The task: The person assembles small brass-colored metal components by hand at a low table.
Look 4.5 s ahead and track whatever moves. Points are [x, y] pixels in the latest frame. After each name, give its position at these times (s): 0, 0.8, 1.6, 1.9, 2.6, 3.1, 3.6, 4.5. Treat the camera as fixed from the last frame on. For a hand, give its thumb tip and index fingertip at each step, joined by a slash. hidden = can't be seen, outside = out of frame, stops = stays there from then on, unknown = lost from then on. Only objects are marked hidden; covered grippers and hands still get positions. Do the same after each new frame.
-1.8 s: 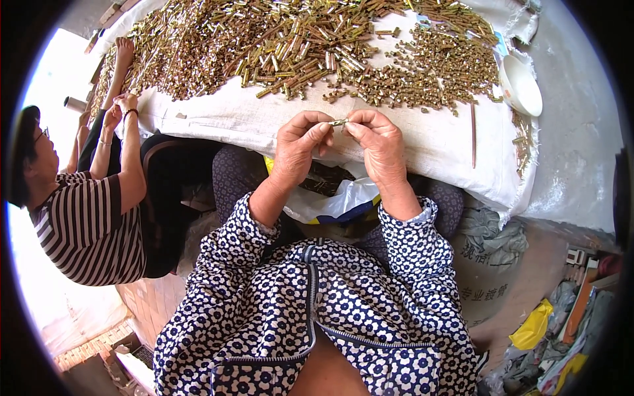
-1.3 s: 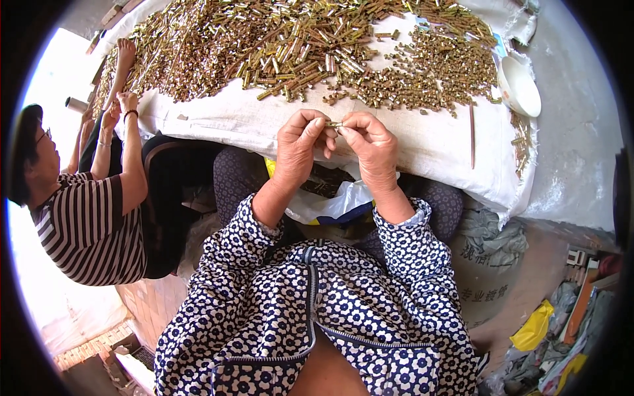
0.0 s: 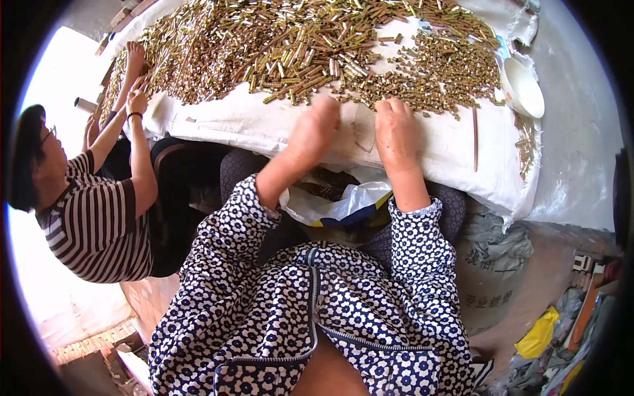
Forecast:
brass tube sleeve: hidden [329, 117] [336, 127] [336, 132] [336, 131] [335, 131] [335, 130] [337, 137]
left hand: [332, 117]/[333, 116] [330, 119]/[328, 116] [331, 133]/[332, 128] [329, 135]/[331, 133] [328, 132]/[331, 131] [325, 129]/[327, 126] [325, 124]/[328, 127] [327, 127]/[332, 130]
right hand: [381, 112]/[381, 109] [365, 120]/[364, 118] [356, 132]/[360, 128] [351, 136]/[349, 128] [350, 133]/[348, 126] [348, 133]/[346, 130] [347, 135]/[348, 128] [347, 140]/[346, 136]

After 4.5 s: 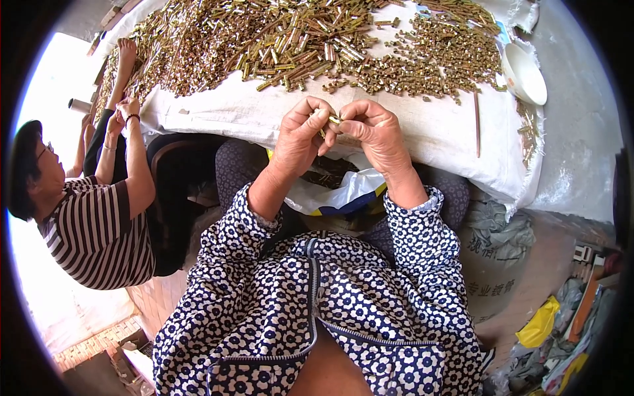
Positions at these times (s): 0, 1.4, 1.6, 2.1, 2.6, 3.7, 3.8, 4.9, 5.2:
brass tube sleeve: hidden hidden hidden hidden [298, 88] [334, 110] [334, 110] hidden hidden
left hand: [322, 108]/[327, 112] [296, 84]/[293, 73] [327, 84]/[329, 75] [379, 84]/[381, 83] [287, 92]/[289, 89] [323, 108]/[325, 105] [323, 108]/[325, 105] [300, 74]/[302, 72] [307, 77]/[305, 71]
right hand: [344, 122]/[343, 118] [367, 99]/[366, 88] [368, 94]/[367, 87] [393, 101]/[390, 92] [371, 106]/[369, 101] [350, 116]/[347, 108] [350, 116]/[347, 109] [386, 96]/[384, 94] [383, 98]/[381, 92]

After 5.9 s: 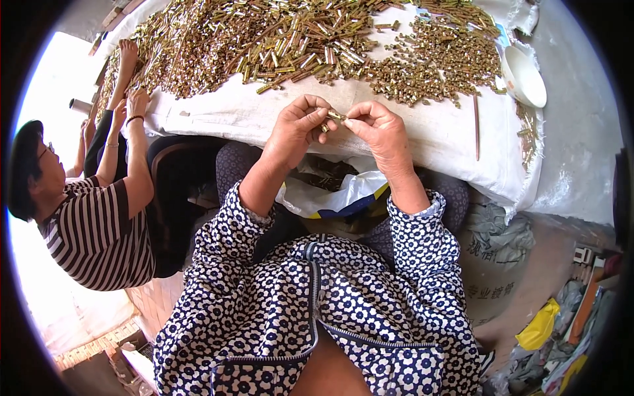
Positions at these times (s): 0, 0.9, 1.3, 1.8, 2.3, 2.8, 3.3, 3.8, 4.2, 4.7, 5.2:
brass tube sleeve: hidden hidden hidden hidden [319, 100] [329, 109] [341, 115] [341, 115] [334, 114] [331, 115] [339, 110]
left hand: [323, 106]/[327, 106] [338, 119]/[340, 114] [344, 129]/[345, 124] [294, 70]/[292, 69] [314, 101]/[313, 97] [327, 116]/[325, 112] [334, 122]/[334, 115] [337, 120]/[336, 112] [326, 120]/[326, 113] [323, 120]/[325, 115] [332, 113]/[335, 110]
right hand: [348, 123]/[349, 117] [355, 126]/[353, 122] [388, 109]/[384, 98] [402, 103]/[398, 93] [392, 106]/[389, 100] [363, 118]/[362, 112] [354, 116]/[353, 112] [357, 115]/[358, 109] [349, 115]/[349, 109] stops

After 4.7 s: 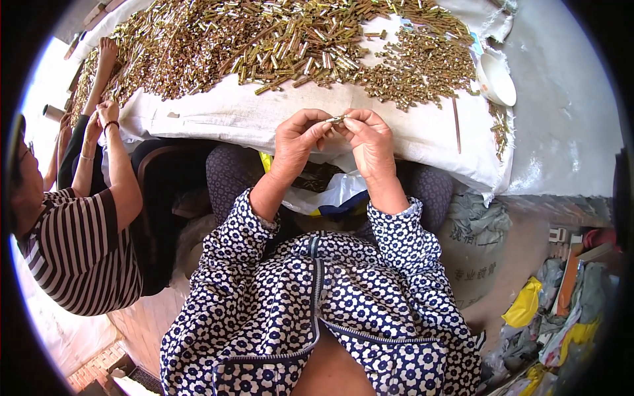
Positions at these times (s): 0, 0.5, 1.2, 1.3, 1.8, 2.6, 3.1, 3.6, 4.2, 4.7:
left hand: [327, 124]/[328, 119] [336, 117]/[338, 115] [350, 131]/[356, 126] [351, 128]/[354, 125] [304, 83]/[307, 79] [333, 125]/[333, 121] [331, 120]/[332, 118] [343, 134]/[346, 130] [270, 95]/[274, 92] [285, 107]/[284, 101]
right hand: [351, 121]/[350, 115] [353, 120]/[353, 113] [382, 118]/[381, 109] [386, 111]/[387, 101] [398, 106]/[397, 100] [351, 125]/[349, 117] [352, 126]/[349, 121] [368, 131]/[365, 122] [409, 112]/[405, 106] [378, 115]/[377, 113]

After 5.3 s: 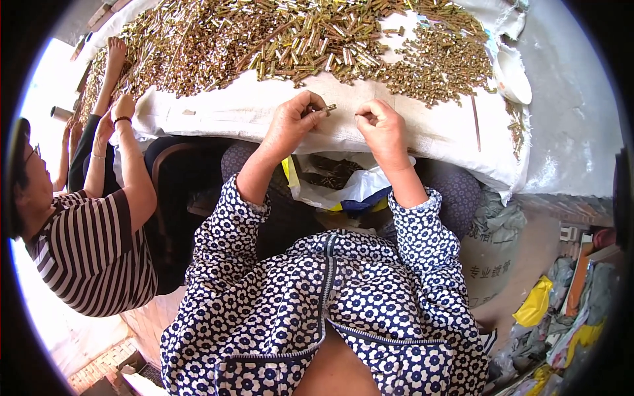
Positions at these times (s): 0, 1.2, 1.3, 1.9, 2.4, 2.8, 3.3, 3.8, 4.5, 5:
brass tube sleeve: [328, 109] [361, 119] [362, 118] hidden hidden hidden hidden hidden hidden hidden
left hand: [325, 113]/[324, 110] [355, 121]/[357, 116] [356, 123]/[359, 117] [361, 115]/[360, 116] [344, 93]/[344, 84] [377, 83]/[382, 75] [349, 69]/[356, 59] [344, 94]/[344, 95] [342, 99]/[342, 103] [355, 119]/[359, 115]
right hand: [361, 118]/[361, 114] [365, 123]/[362, 118] [367, 123]/[364, 118] [397, 93]/[399, 89] [402, 91]/[402, 84] [403, 90]/[401, 83] [402, 94]/[403, 89] [366, 111]/[365, 108] [367, 113]/[363, 108] [368, 124]/[368, 117]

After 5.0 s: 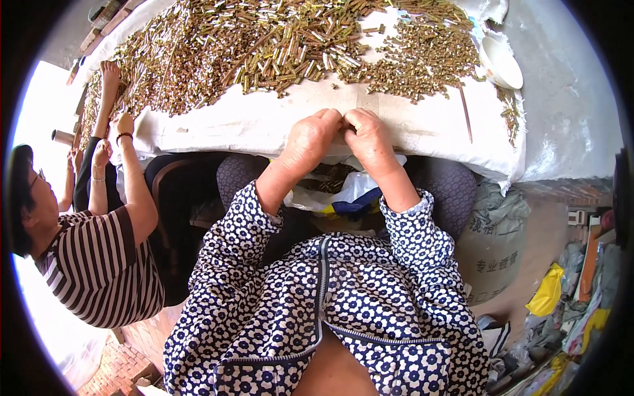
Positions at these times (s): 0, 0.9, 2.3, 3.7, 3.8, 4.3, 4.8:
brass tube sleeve: hidden hidden [318, 121] [329, 173] [330, 178] hidden hidden
left hand: [334, 127]/[337, 123] [309, 70]/[306, 64] [309, 115]/[314, 113] [330, 146]/[328, 141] [327, 143]/[324, 139] [313, 74]/[314, 70] [305, 100]/[304, 93]
right hand: [348, 130]/[347, 124] [369, 93]/[367, 90] [333, 125]/[332, 119] [375, 98]/[374, 90] [376, 98]/[375, 90] [380, 89]/[379, 86] [374, 100]/[374, 97]

